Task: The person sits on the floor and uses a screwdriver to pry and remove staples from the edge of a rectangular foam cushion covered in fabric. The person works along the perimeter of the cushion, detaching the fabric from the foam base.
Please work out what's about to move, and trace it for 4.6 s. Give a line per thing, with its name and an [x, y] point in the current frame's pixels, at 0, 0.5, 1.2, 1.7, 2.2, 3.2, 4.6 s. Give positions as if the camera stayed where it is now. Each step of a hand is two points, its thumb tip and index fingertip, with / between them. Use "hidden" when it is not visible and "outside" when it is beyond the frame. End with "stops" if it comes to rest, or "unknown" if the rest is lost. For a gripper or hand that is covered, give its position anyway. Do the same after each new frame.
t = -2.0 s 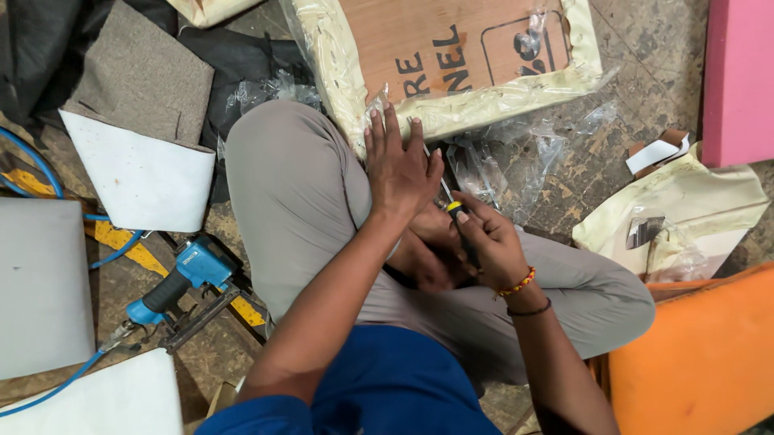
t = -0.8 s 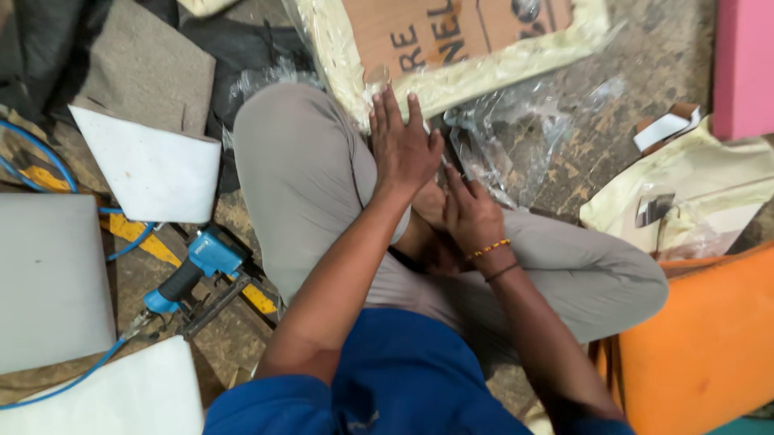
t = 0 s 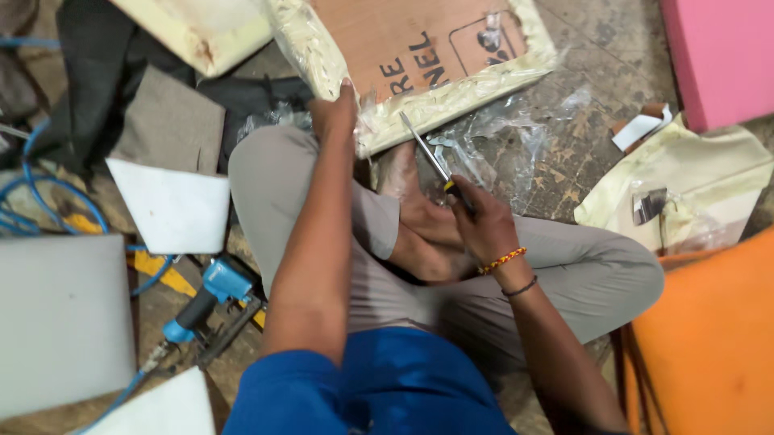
black and yellow screwdriver: [445, 179] [447, 196] [449, 199] [440, 207] [457, 203] [448, 213] [429, 229]
cream cushion with printed brown backing board: [405, 42] [402, 46] [397, 46] [391, 52] [390, 60] [394, 58] [398, 80]
left hand: [350, 81]/[327, 97] [382, 110]/[374, 103] [384, 112]/[373, 106] [386, 112]/[375, 106] [387, 111]/[372, 105] [386, 106]/[374, 107] [385, 128]/[344, 114]
right hand: [452, 201]/[455, 175] [449, 220]/[454, 194] [448, 221]/[455, 196] [444, 220]/[447, 201] [459, 227]/[463, 200] [457, 226]/[449, 213] [437, 260]/[437, 228]

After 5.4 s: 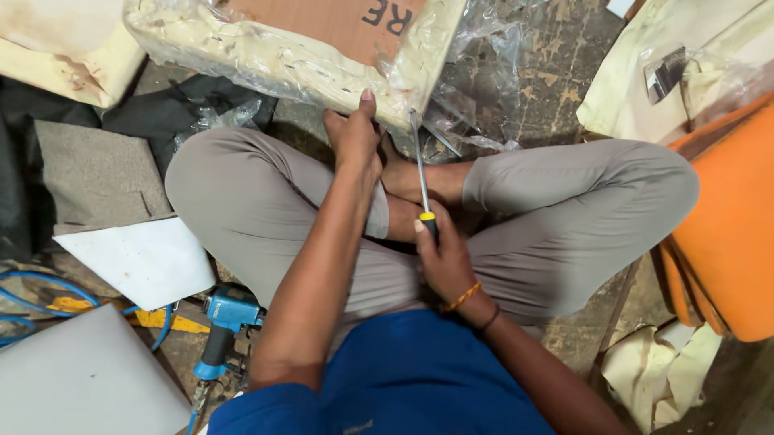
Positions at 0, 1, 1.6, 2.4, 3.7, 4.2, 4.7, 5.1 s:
black and yellow screwdriver: [426, 205] [499, 160] [432, 98] [430, 100] [463, 180] [466, 164] [449, 171] [443, 182]
cream cushion with printed brown backing board: [314, 24] [317, 18] [314, 7] [311, 12] [316, 26] [306, 28] [308, 39] [302, 43]
left hand: [369, 91]/[356, 92] [394, 153]/[354, 118] [374, 117]/[379, 104] [366, 107]/[369, 96] [377, 87]/[379, 74] [385, 86]/[384, 70] stops
right hand: [422, 224]/[427, 199] [473, 195]/[481, 186] [404, 123]/[421, 112] [396, 125]/[417, 110] [480, 213]/[474, 178] [488, 193]/[474, 157] [468, 205]/[462, 168] [452, 207]/[450, 180]

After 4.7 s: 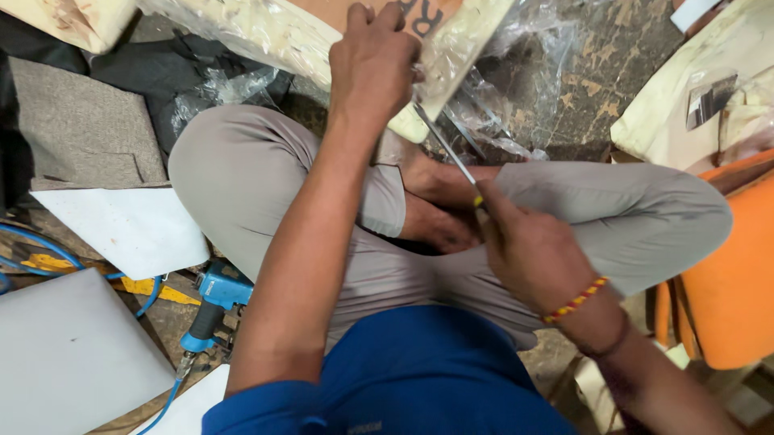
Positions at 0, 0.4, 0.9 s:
black and yellow screwdriver: [470, 184] [461, 192] [452, 187]
right hand: [486, 224]/[485, 183] [466, 220]/[468, 191] [459, 215]/[461, 194]

